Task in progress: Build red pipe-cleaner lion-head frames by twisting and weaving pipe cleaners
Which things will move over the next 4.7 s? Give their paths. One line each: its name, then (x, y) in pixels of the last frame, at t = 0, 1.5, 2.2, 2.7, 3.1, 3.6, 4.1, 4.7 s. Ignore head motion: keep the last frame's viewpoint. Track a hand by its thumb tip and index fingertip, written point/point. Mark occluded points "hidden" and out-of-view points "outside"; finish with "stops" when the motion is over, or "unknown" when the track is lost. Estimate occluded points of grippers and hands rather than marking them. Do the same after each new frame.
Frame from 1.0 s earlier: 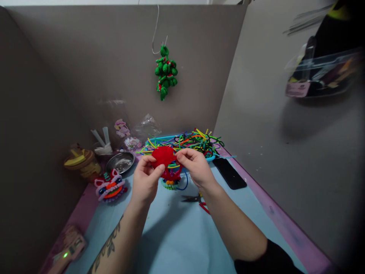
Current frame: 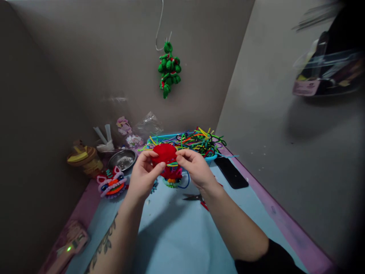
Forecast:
left hand: (165, 163)/(156, 157) (165, 163)/(155, 157) (164, 164)/(157, 152) (165, 162)/(165, 164) (162, 160)/(161, 169) (164, 160)/(162, 162) (169, 162)/(166, 163) (171, 164)/(168, 162)
right hand: (176, 156)/(175, 157) (177, 159)/(177, 163) (179, 155)/(182, 158) (177, 156)/(179, 159) (174, 157)/(177, 161) (175, 156)/(177, 163) (174, 156)/(175, 158) (176, 159)/(173, 159)

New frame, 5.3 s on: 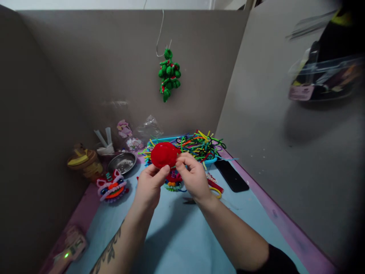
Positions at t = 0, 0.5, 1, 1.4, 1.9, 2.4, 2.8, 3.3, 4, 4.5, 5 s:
right hand: (176, 162)/(176, 168) (177, 164)/(173, 163) (179, 163)/(174, 163) (176, 162)/(177, 169) (172, 166)/(174, 166) (175, 159)/(176, 173) (178, 163)/(175, 160) (179, 165)/(175, 164) (178, 166)/(174, 162) (177, 166)/(174, 164) (178, 163)/(175, 165)

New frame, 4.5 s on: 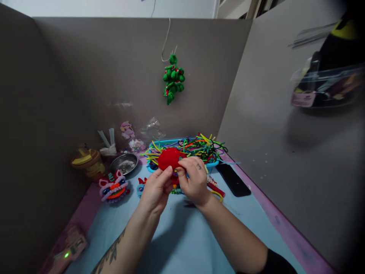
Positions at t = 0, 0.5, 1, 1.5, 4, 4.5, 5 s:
red woven pipe-cleaner head frame: (170, 159) (168, 158) (169, 157) (168, 158) (151, 153) (150, 151) (158, 154)
left hand: (174, 168)/(170, 173) (171, 166)/(167, 173) (174, 170)/(172, 170) (175, 169)/(173, 166) (154, 162)/(153, 162) (154, 162)/(153, 161) (157, 161)/(156, 168)
right hand: (180, 168)/(177, 166) (180, 165)/(178, 167) (176, 167)/(180, 172) (175, 167)/(176, 170) unknown

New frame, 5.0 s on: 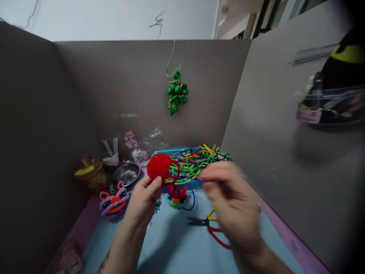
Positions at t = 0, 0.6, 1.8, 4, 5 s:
red woven pipe-cleaner head frame: (163, 167) (171, 171) (177, 184) (181, 235) (177, 230)
left hand: (162, 176)/(161, 182) (174, 181)/(175, 182) (166, 185)/(165, 183) (171, 253)/(175, 224) (164, 216)/(174, 192)

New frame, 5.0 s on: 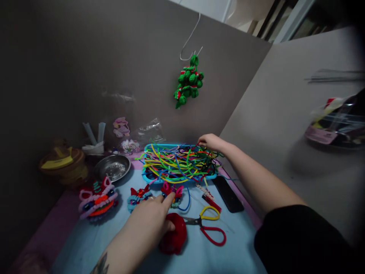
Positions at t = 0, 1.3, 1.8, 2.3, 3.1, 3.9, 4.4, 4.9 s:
single red pipe cleaner: hidden (199, 178) (188, 169) (186, 176) (177, 184) (177, 184) (191, 183) (212, 178)
left hand: (166, 223)/(174, 194) (169, 193)/(170, 194) (157, 180)/(154, 178) (169, 182)/(166, 179) (172, 185)/(172, 187) (173, 187)/(174, 190) (179, 208)/(177, 180) (180, 251)/(193, 214)
right hand: (200, 144)/(199, 144) (221, 164)/(218, 168) (221, 160)/(219, 163) (204, 174)/(198, 165) (183, 187)/(180, 188) (184, 187)/(179, 189) (200, 184)/(194, 186) (217, 179)/(212, 181)

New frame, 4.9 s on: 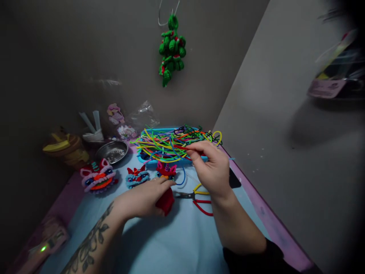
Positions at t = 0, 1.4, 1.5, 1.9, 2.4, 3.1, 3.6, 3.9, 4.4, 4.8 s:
red woven pipe-cleaner head frame: (166, 202) (168, 174) (166, 175) (165, 175) (167, 174) (170, 174) (168, 179) (164, 175) (164, 181) (163, 179)
single red pipe cleaner: (185, 148) (169, 158) (174, 160) (170, 162) (170, 162) (167, 164) (194, 153) stops
left hand: (163, 215)/(177, 187) (161, 170)/(166, 174) (161, 169)/(165, 173) (160, 167)/(162, 168) (162, 168)/(163, 170) (165, 171)/(163, 174) (165, 173)/(163, 179) (161, 170)/(161, 167) (162, 173)/(157, 173) (162, 174)/(152, 170)
right hand: (191, 150)/(186, 152) (176, 164)/(171, 170) (178, 161)/(172, 165) (174, 164)/(170, 167) (173, 161)/(169, 165) (171, 164)/(167, 167) (169, 166)/(163, 166) (169, 164)/(164, 166) (165, 169)/(162, 171) (163, 171)/(160, 174)

